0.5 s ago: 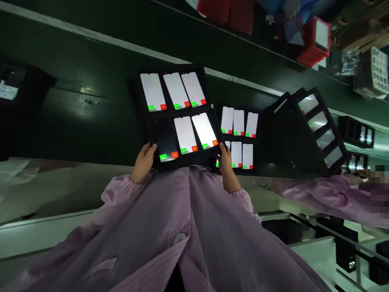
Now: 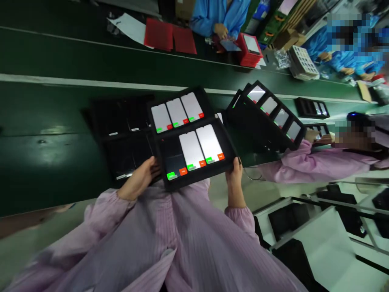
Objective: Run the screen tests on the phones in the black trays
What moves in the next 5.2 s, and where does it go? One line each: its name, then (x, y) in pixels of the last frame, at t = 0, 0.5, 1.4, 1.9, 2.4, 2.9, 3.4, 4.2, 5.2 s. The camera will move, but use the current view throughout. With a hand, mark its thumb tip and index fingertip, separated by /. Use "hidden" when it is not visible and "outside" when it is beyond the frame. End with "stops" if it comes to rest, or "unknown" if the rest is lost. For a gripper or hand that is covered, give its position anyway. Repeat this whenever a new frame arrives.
black tray of six phones: (185, 134) (196, 135) (212, 138) stops
right hand: (233, 156)/(229, 156) (247, 162)/(244, 163) (160, 152)/(165, 141) (160, 152)/(168, 134) (154, 154)/(154, 132) (150, 156)/(153, 151) (147, 153)/(153, 146) (155, 121)/(164, 119) (147, 120)/(159, 112)

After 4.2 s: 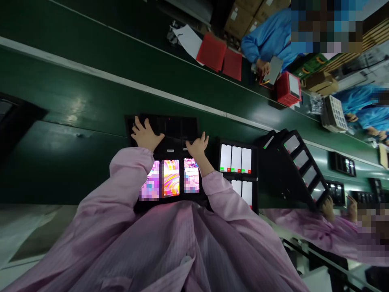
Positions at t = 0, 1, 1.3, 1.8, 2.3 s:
right hand: (187, 142)/(193, 140) (179, 138)/(191, 131) (178, 139)/(191, 129) (181, 141)/(178, 133) (176, 142)/(177, 135)

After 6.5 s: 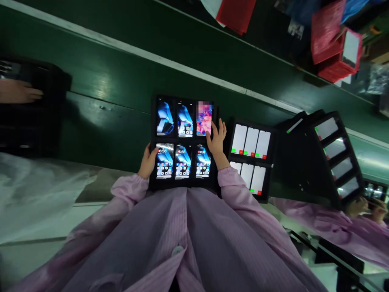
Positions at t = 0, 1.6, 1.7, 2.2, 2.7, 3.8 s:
left hand: (155, 145)/(153, 141) (150, 173)/(145, 159) (159, 170)/(151, 157) (164, 169)/(154, 153) unknown
right hand: (206, 130)/(209, 121) (181, 179)/(179, 174) (182, 176)/(180, 172) (185, 174)/(185, 166) (180, 170)/(179, 161) (203, 171)/(199, 168)

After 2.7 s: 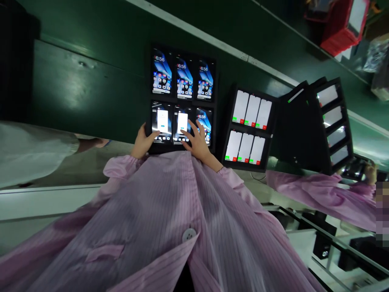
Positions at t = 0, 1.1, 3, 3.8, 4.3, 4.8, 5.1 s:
right hand: (180, 140)/(178, 131) (204, 141)/(200, 139) (190, 113)/(189, 106) (189, 101)/(186, 99) (197, 99)/(195, 93) (206, 105)/(203, 103) (206, 101)/(204, 96)

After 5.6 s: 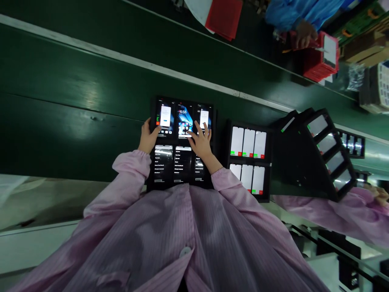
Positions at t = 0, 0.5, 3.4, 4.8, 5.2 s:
left hand: (159, 126)/(152, 117) (158, 126)/(152, 117) (152, 118)/(154, 114) (157, 112)/(151, 109) unknown
right hand: (187, 137)/(185, 133) (198, 127)/(197, 121) (193, 136)/(191, 131) (199, 123)/(197, 119) (205, 123)/(205, 118)

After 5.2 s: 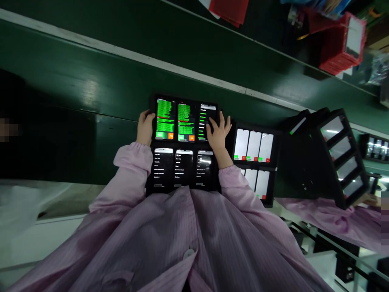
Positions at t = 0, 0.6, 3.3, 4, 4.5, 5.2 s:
right hand: (207, 124)/(207, 118) (179, 143)/(177, 136) (209, 144)/(206, 138) (192, 175)/(190, 168) (183, 167)/(183, 157) (203, 166)/(201, 158)

